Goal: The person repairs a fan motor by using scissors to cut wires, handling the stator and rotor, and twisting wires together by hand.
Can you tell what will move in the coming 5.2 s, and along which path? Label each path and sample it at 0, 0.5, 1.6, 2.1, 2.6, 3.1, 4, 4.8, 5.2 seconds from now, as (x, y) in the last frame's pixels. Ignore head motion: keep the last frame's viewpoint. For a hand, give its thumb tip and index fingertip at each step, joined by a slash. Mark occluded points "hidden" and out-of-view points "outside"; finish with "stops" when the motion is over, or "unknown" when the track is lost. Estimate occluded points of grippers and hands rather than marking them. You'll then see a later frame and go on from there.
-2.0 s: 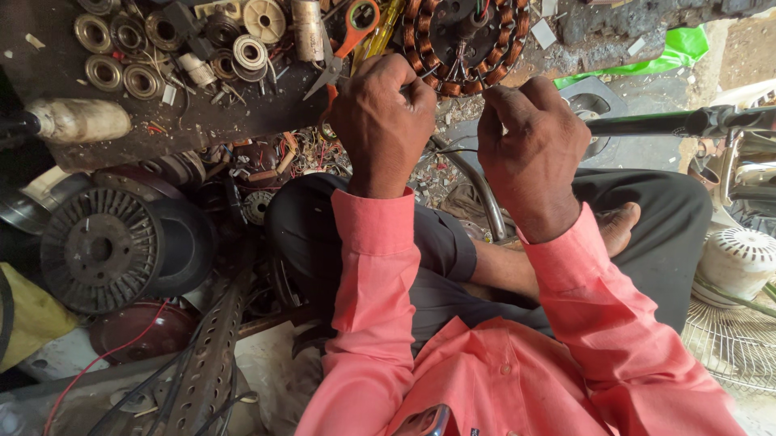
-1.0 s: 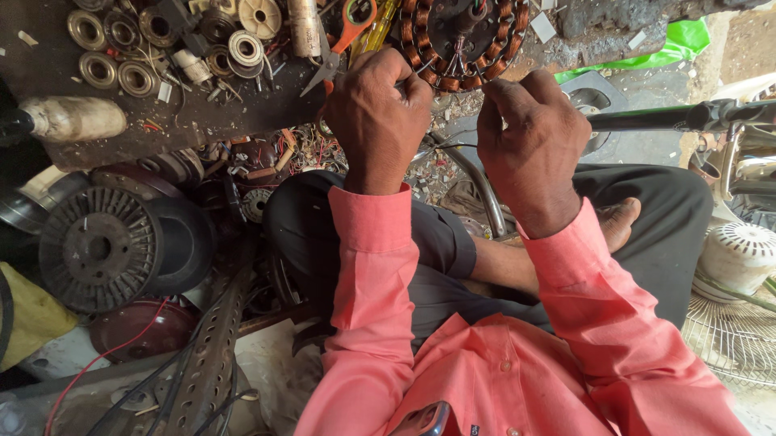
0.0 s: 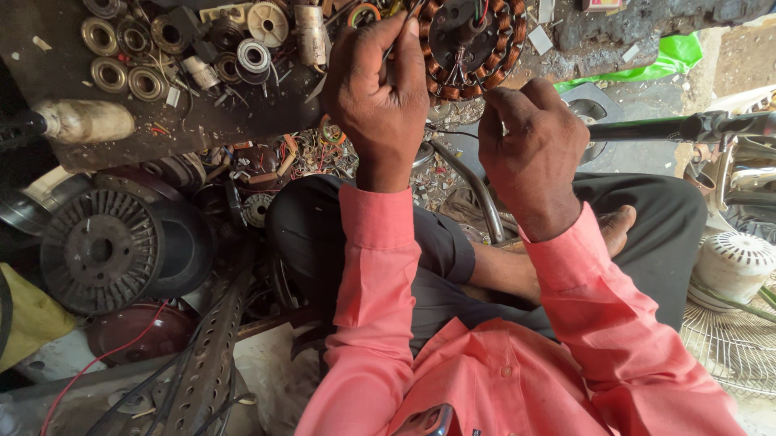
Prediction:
black test lead wire: (413, 11) (404, 5) (398, 6) (427, 4) stops
black test lead wire: (484, 88) (487, 86) (485, 83) (485, 81) (486, 79) (488, 71) stops
left hand: (410, 24)/(403, 16) (403, 18)/outside (391, 27)/(387, 12) (417, 20)/(415, 4) (418, 20)/(414, 0) (418, 17)/outside stops
right hand: (491, 104)/(487, 95) (493, 102)/(491, 93) (494, 97)/(489, 88) (494, 95)/(489, 86) (493, 93)/(491, 87) (502, 91)/(495, 80) stops

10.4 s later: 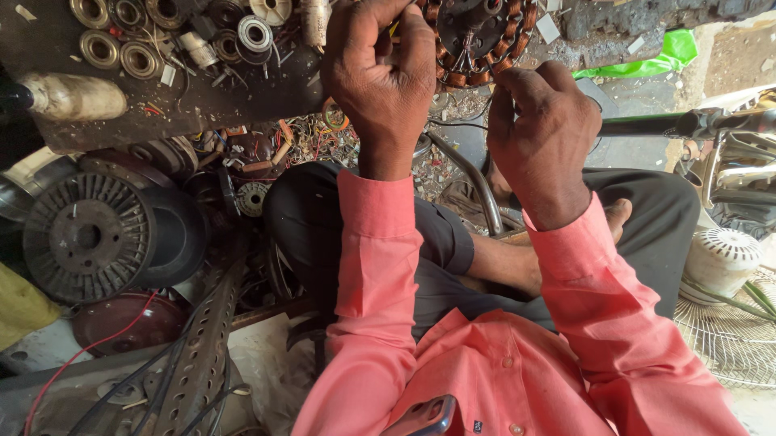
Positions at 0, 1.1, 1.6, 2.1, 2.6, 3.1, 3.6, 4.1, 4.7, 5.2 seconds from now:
left hand: (413, 8)/(411, 4) (409, 7)/(408, 2) (407, 8)/(404, 3) (405, 47)/(399, 55) (410, 59)/(400, 70) stops

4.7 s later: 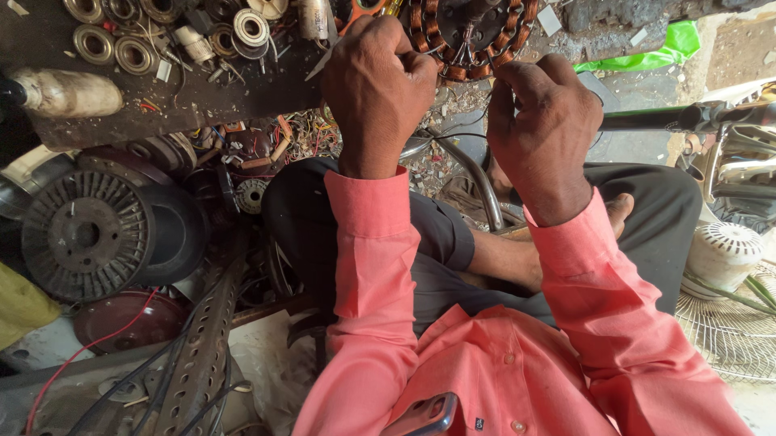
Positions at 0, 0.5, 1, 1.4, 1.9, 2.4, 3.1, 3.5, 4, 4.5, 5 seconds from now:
black test lead wire: (429, 52) (430, 53) (429, 54) (427, 55) (427, 54) (429, 56) (436, 74) (437, 73) stops
black test lead wire: (492, 67) (493, 67) (493, 68) (490, 68) (490, 69) (490, 70) (493, 69) (494, 69) (473, 89) stops
left hand: (410, 55)/(397, 67) (408, 56)/(397, 66) (407, 58)/(396, 69) (408, 59)/(396, 71) (405, 59)/(395, 70) (411, 59)/(397, 70) (404, 71)/(397, 80) stops
right hand: (505, 86)/(499, 77) (505, 87)/(499, 78) (504, 87)/(498, 80) (503, 87)/(497, 80) (501, 86)/(495, 79) (502, 89)/(496, 80) (503, 87)/(498, 77) (506, 86)/(502, 76) (483, 100)/(481, 96) stops

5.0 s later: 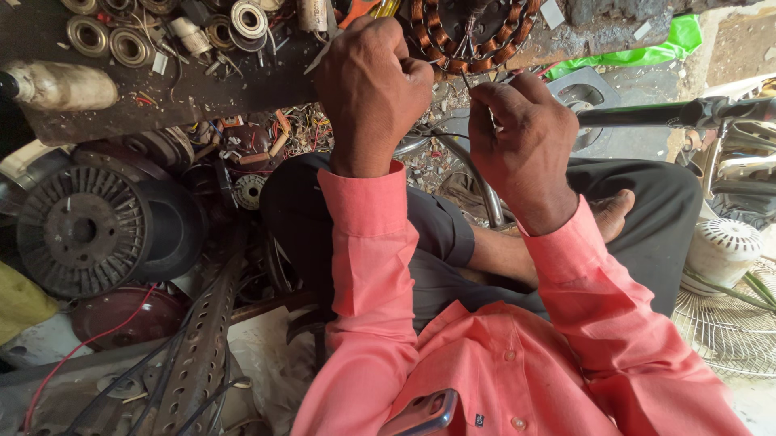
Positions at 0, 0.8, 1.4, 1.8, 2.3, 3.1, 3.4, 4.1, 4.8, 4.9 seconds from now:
orange-handled scissors: (333, 36) (333, 36) (333, 36) (333, 36) (333, 36) (333, 36) (333, 36) (333, 36) outside outside
black test lead wire: (433, 62) (433, 66) (430, 66) (430, 67) (428, 66) (427, 64) (359, 34) (477, 101) (535, 46) (531, 48)
black test lead wire: (468, 84) (472, 87) (483, 85) (483, 85) (463, 83) (463, 85) (509, 75) (485, 95) (545, 46) (541, 48)
left hand: (399, 63)/(391, 73) (400, 68)/(392, 76) (399, 68)/(390, 75) (398, 69)/(390, 76) (396, 66)/(388, 76) (396, 62)/(388, 71) (336, 15)/(344, 17) (461, 139)/(453, 127) (280, 3)/outside outside
right hand: (477, 99)/(477, 94) (484, 98)/(481, 93) (493, 100)/(493, 93) (493, 99)/(493, 93) (473, 96)/(470, 92) (476, 101)/(474, 94) (518, 89)/(519, 76) (482, 120)/(460, 117) (531, 69)/(522, 71) (529, 68)/(521, 70)

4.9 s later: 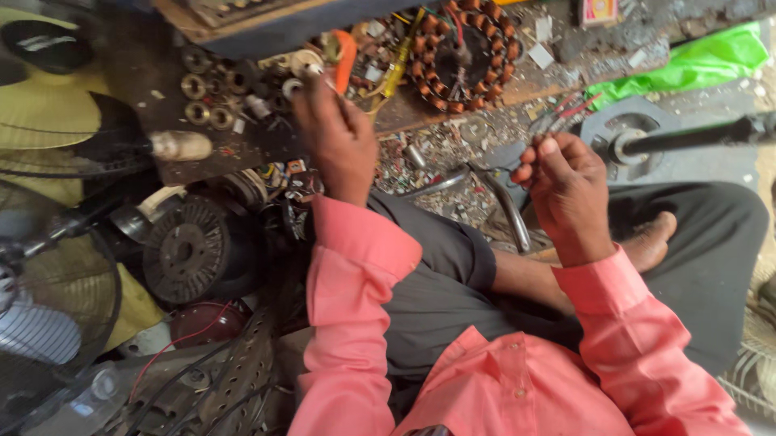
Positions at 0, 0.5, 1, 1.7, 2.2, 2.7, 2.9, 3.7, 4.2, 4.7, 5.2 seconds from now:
orange-handled scissors: (341, 73) (431, 129) (448, 118) (454, 120) (446, 114) (465, 117) (462, 113) (388, 89) (356, 157) (356, 157) (337, 81)
copper-wound fan stator: (464, 56) (464, 56) (509, 90) (502, 93) (499, 89) (494, 83) (494, 82) (454, 90) stops
black test lead wire: (549, 126) (570, 102) (569, 105) (568, 107) (571, 104) (569, 100) (571, 100) (503, 165) (466, 201) (388, 143) (355, 89)
black test lead wire: (558, 126) (580, 103) (580, 108) (578, 109) (582, 107) (581, 103) (581, 103) (567, 105) (506, 183) (493, 171) (495, 167)
left hand: (346, 105)/(325, 69) (449, 134)/(436, 130) (454, 124)/(447, 120) (460, 127)/(452, 123) (456, 120)/(447, 119) (470, 124)/(460, 119) (466, 120)/(456, 122) (406, 97)/(381, 71) (471, 218)/(464, 208) (394, 162)/(389, 166) (360, 107)/(359, 104)
right hand: (549, 141)/(543, 143) (557, 116)/(552, 117) (561, 123)/(554, 119) (562, 122)/(555, 121) (563, 123)/(554, 120) (563, 118)/(555, 114) (562, 118)/(554, 115) (559, 117)/(552, 118) (484, 193)/(473, 188) (483, 181)/(472, 183) (482, 184)/(476, 181)

